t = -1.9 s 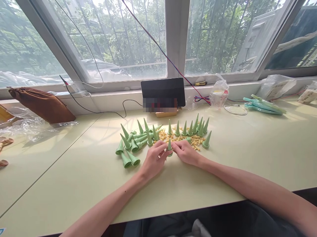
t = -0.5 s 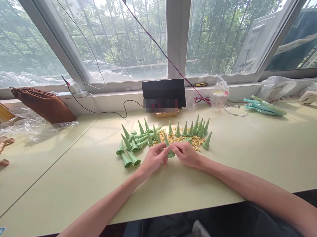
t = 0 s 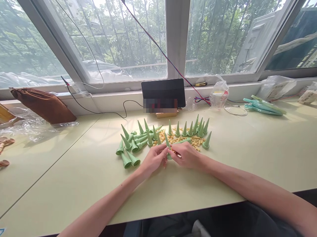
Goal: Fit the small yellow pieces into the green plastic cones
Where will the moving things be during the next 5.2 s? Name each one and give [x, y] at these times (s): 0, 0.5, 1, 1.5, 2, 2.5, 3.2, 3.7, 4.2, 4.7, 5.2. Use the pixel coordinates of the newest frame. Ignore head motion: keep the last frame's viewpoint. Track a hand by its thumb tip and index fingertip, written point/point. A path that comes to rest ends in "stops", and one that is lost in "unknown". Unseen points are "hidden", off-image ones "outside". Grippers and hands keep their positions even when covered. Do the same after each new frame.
green plastic cone: [168, 146] [166, 145] [167, 156] [167, 160] [166, 153] stops
left hand: [171, 148]/[171, 156] [169, 146]/[168, 152] [168, 151]/[167, 148] [170, 153]/[170, 156] [177, 169]/[174, 177] [177, 166]/[172, 175] [177, 166]/[171, 174] [178, 167]/[172, 176] [177, 167]/[170, 176] stops
right hand: [170, 152]/[179, 158] [170, 148]/[179, 155] [173, 141]/[182, 149] [174, 141]/[182, 149] [170, 149]/[167, 149] [170, 150]/[169, 152] [171, 151]/[171, 152] [171, 151]/[173, 153] [170, 151]/[170, 153] stops

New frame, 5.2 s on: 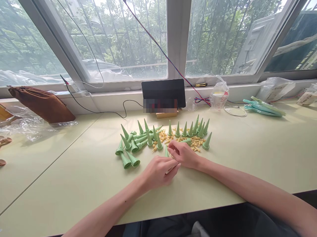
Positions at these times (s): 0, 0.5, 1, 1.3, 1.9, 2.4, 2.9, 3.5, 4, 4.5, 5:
green plastic cone: [167, 154] [169, 161] [170, 162] [170, 162] hidden hidden hidden [170, 162] [169, 159] stops
left hand: [177, 165]/[171, 174] [170, 152]/[163, 163] [171, 153]/[169, 160] [172, 154]/[170, 160] [172, 155]/[171, 160] [171, 155]/[170, 160] [171, 155]/[170, 160] [171, 153]/[172, 156] [168, 150]/[170, 153] [167, 148]/[169, 151] [168, 149]/[168, 154]
right hand: [169, 150]/[171, 152] [170, 148]/[173, 151] [171, 149]/[174, 152] [171, 148]/[173, 152] [171, 148]/[173, 152] [172, 147]/[173, 151] [171, 147]/[173, 151] [172, 146]/[173, 150] [172, 146]/[173, 148] [171, 147]/[170, 149] [174, 144]/[174, 147]

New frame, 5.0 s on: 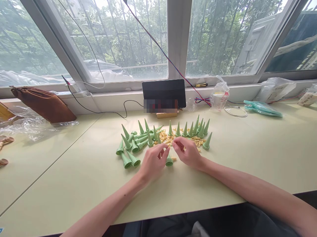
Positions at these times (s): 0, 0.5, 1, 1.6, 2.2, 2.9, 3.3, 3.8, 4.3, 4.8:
green plastic cone: [169, 160] [169, 161] [171, 162] [170, 159] [169, 156] [168, 155] [168, 156] [166, 152] stops
small yellow plastic piece: [174, 159] [174, 159] [174, 157] [174, 156] hidden hidden hidden [173, 154] [169, 147] [169, 147]
left hand: [168, 149]/[168, 154] [171, 152]/[169, 160] [171, 153]/[166, 161] [176, 159]/[171, 162] [175, 158]/[172, 159] [174, 157]/[172, 159] [174, 157]/[173, 160] [170, 154]/[171, 154] [166, 146]/[167, 146] [166, 146]/[167, 146]

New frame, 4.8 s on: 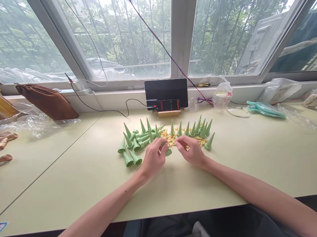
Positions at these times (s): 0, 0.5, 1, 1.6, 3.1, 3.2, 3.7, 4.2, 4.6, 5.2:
green plastic cone: [167, 149] [167, 149] [164, 144] [165, 145] [163, 143] [164, 144] [165, 146] [165, 145] [166, 146] [164, 144]
left hand: [168, 145]/[169, 145] [168, 146]/[170, 145] [168, 145]/[162, 130] [170, 148]/[171, 144] [169, 146]/[167, 148] [169, 147]/[168, 148] [170, 149]/[169, 150] [170, 148]/[168, 150] [171, 149]/[169, 152] [169, 147]/[167, 149]
right hand: [177, 143]/[177, 146] [173, 147]/[172, 147] [173, 146]/[172, 146] [174, 144]/[176, 150] [173, 146]/[174, 148] [173, 147]/[175, 150] [173, 144]/[179, 153] [173, 147]/[172, 147] [174, 144]/[179, 153] [173, 145]/[171, 143]

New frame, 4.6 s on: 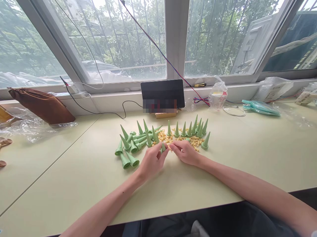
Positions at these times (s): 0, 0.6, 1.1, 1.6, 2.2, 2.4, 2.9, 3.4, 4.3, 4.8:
right hand: [171, 145]/[176, 153] [170, 146]/[168, 144] [170, 146]/[169, 145] [171, 147]/[168, 146] [170, 148]/[168, 147] [170, 148]/[169, 146] [170, 147]/[170, 146] [170, 147]/[171, 149] stops

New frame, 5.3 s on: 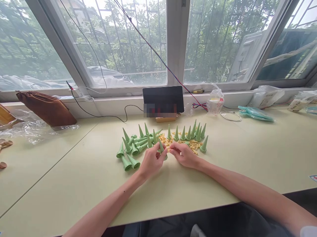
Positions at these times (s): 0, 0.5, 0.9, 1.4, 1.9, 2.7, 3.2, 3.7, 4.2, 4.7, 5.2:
green plastic cone: [162, 149] [162, 149] [162, 149] [162, 149] [162, 149] [161, 148] [161, 148] [162, 149] [162, 149] [164, 153] [165, 156]
left hand: [168, 151]/[165, 152] [168, 151]/[166, 153] [167, 151]/[166, 153] [167, 151]/[165, 152] [168, 152]/[166, 152] [167, 150]/[165, 149] [167, 150]/[165, 150] [167, 151]/[166, 151] [167, 151]/[166, 151] [170, 153]/[168, 159] [172, 156]/[172, 160]

